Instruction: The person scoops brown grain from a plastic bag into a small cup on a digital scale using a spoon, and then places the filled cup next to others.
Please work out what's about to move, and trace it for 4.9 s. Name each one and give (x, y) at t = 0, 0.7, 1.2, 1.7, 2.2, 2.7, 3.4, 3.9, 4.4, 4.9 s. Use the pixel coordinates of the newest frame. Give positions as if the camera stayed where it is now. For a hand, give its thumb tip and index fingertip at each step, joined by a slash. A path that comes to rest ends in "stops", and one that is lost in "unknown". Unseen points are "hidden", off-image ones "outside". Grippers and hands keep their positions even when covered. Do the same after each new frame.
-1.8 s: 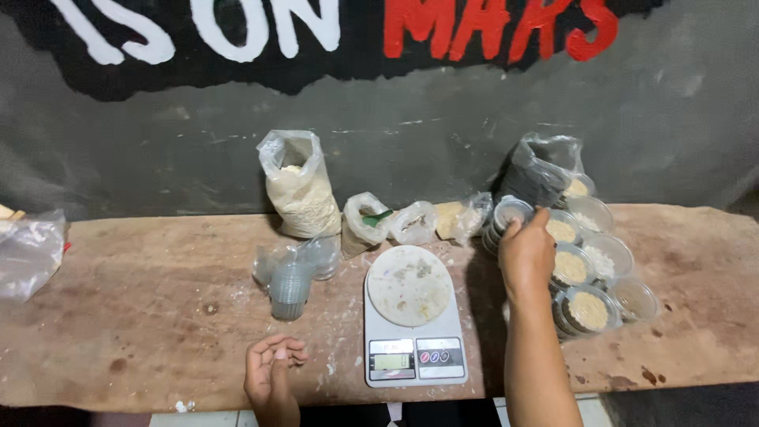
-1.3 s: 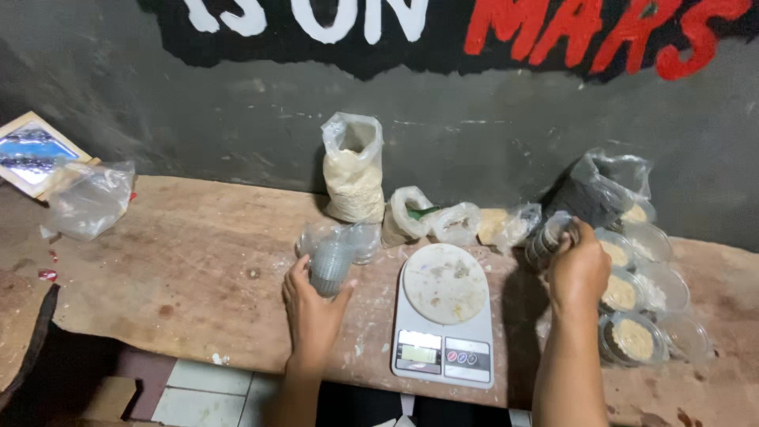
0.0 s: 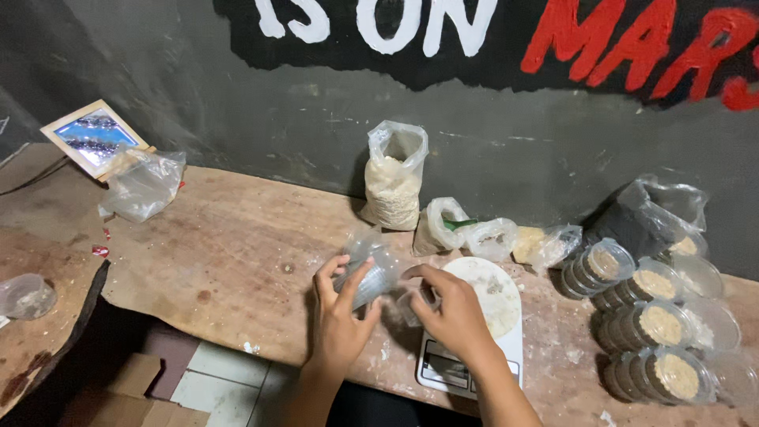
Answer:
stack of empty clear plastic cups: (365, 280) (380, 291) (387, 287) (368, 267) (370, 258) (377, 233) stops
small clear plastic cup: hidden hidden (411, 267) (476, 291) stops
clear round plastic lid: (409, 308) hidden hidden hidden hidden (424, 272) (439, 265) stops
left hand: (376, 302)/(371, 262) (383, 313)/(385, 271) (386, 312)/(393, 271) (371, 286)/(357, 250) (373, 284)/(346, 254) (421, 279)/(414, 262) (433, 225)/(426, 220) (442, 222)/(432, 219) (433, 210)/(436, 217) (432, 220)/(432, 226)
right hand: (411, 290)/(403, 282) (407, 300)/(401, 292) (408, 299)/(405, 296) (459, 292)/(469, 292) (478, 316)/(480, 310) (469, 330)/(472, 327) (459, 210)/(461, 215) (469, 198)/(463, 199) (473, 210)/(470, 216) (465, 197)/(460, 206)

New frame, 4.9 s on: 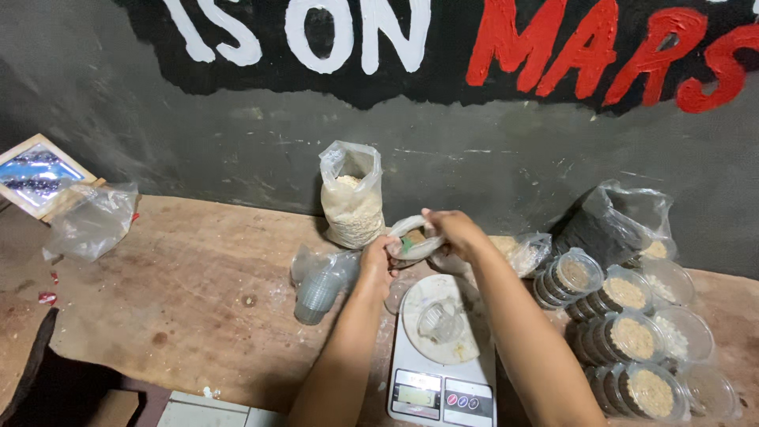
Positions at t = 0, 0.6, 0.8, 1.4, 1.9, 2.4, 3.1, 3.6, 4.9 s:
green plastic spoon: (408, 243) (405, 248) (406, 247) (409, 243) (411, 241) (418, 236) (433, 228) (463, 287) (413, 244)
left hand: (397, 238)/(397, 245) (397, 244)/(389, 242) (403, 256)/(380, 244) (394, 277)/(373, 249) (399, 295)/(379, 257) (393, 301)/(387, 280) (402, 288)/(389, 267) (404, 290)/(392, 273) (365, 283)/(379, 261)
right hand: (427, 213)/(425, 221) (420, 264)/(401, 232) (399, 261)/(390, 249) (413, 230)/(410, 233) (422, 225)/(410, 235) (438, 217)/(425, 224) (459, 214)/(444, 217) (490, 270)/(475, 273) (424, 230)/(409, 241)

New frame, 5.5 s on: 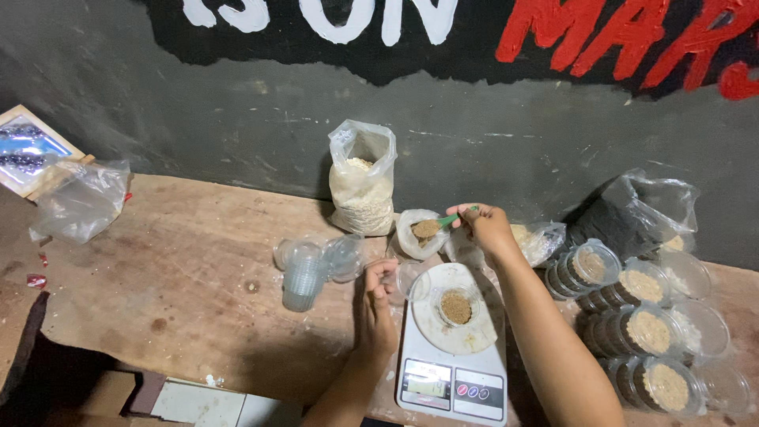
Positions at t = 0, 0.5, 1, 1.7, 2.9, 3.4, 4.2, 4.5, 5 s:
green plastic spoon: (436, 224) (467, 244) (477, 298) (472, 247) (436, 228) (449, 223) (475, 296) (475, 308) (498, 294)
left hand: (374, 291)/(395, 266) (384, 295)/(408, 294) (383, 295)/(406, 298) (380, 287)/(398, 276) (381, 290)/(403, 263) (378, 289)/(402, 281) stops
right hand: (463, 207)/(449, 211) (498, 230)/(481, 230) (498, 308)/(488, 295) (499, 245)/(486, 239) (467, 212)/(451, 215) (478, 213)/(467, 212) (506, 301)/(493, 295) (492, 318)/(482, 309) (530, 309)/(515, 303)

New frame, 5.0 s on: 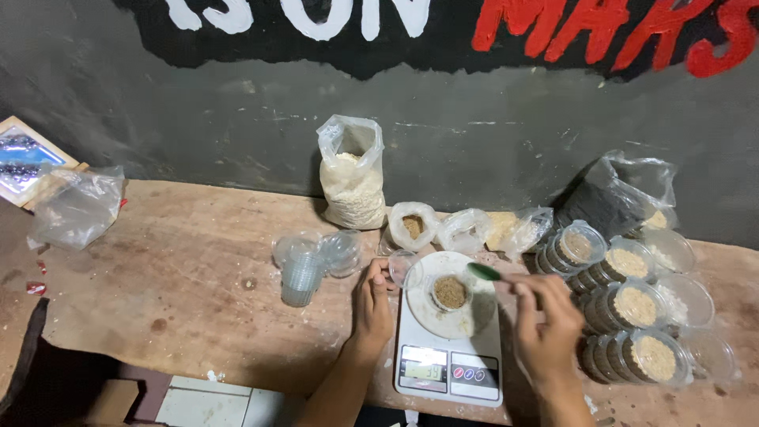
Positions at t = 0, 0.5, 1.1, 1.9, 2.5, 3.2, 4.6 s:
green plastic spoon: (490, 274) (534, 265) (524, 264) (417, 224) (424, 220) (469, 262) (499, 275)
left hand: (374, 275)/(399, 271) (371, 277)/(393, 269) (370, 275)/(393, 269) (373, 280)/(398, 260) (373, 278)/(399, 259) (366, 277)/(393, 256) (366, 279)/(391, 259)
right hand: (520, 287)/(506, 281) (579, 280)/(560, 274) (567, 278)/(547, 273) (423, 218)/(418, 219) (441, 210)/(431, 213) (502, 251)/(490, 249) (539, 275)/(525, 271)

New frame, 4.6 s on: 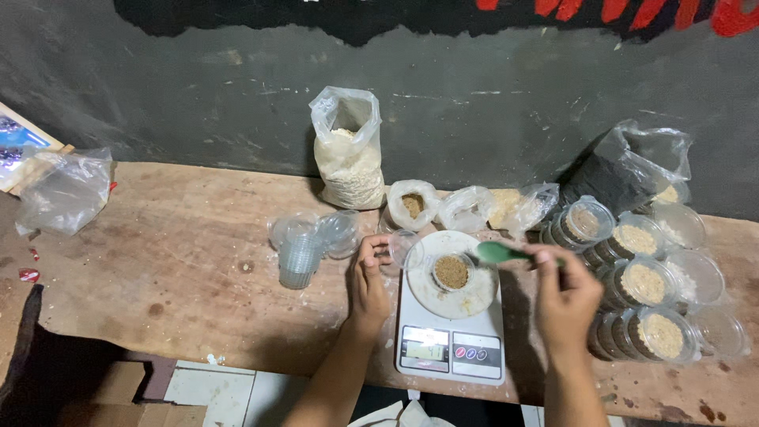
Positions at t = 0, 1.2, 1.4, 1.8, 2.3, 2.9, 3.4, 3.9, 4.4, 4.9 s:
green plastic spoon: (503, 254) (473, 264) (482, 236) (437, 193) (462, 269) (492, 259) (602, 261) (508, 262) stops
left hand: (363, 260)/(390, 239) (365, 260)/(388, 243) (363, 259)/(390, 246) (364, 258)/(390, 247) (366, 259)/(389, 243) (364, 260)/(389, 242) (354, 263)/(358, 235) (364, 253)/(368, 231) stops
right hand: (545, 253)/(530, 249) (510, 255)/(497, 255) (512, 231)/(505, 229) (452, 196)/(443, 194) (493, 270)/(483, 263) (527, 264)/(517, 256) (660, 275)/(642, 265) (550, 265)/(536, 261) (542, 270)/(533, 264) (542, 273)/(532, 265)

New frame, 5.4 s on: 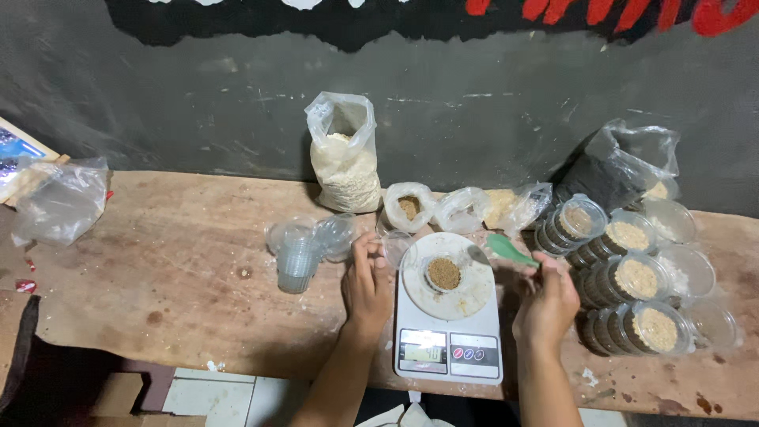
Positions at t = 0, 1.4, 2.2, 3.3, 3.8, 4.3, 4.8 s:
stack of empty clear plastic cups: (296, 263) (296, 263) (296, 263) (296, 263) (296, 263) (302, 262) (332, 274)
small clear plastic cup: (442, 274) (449, 287) (468, 322) (539, 306) (553, 286) (557, 283) (558, 295)
clear round plastic lid: (395, 250) (451, 282) (471, 319) (540, 302) (553, 282) (558, 280) (562, 292)
green plastic spoon: (510, 251) (423, 210) stops
left hand: (378, 260)/(375, 236) (433, 292)/(438, 279) (454, 305)/(451, 299) (448, 318)/(451, 292) (327, 306)/(324, 294) (325, 271)/(281, 251) (346, 288)/(315, 260)
right hand: (546, 265)/(537, 255) (458, 266)/(459, 276) (465, 308)/(462, 317) (519, 317)/(532, 299) (524, 321)/(528, 293) (538, 316)/(539, 289) (359, 288)/(355, 269)

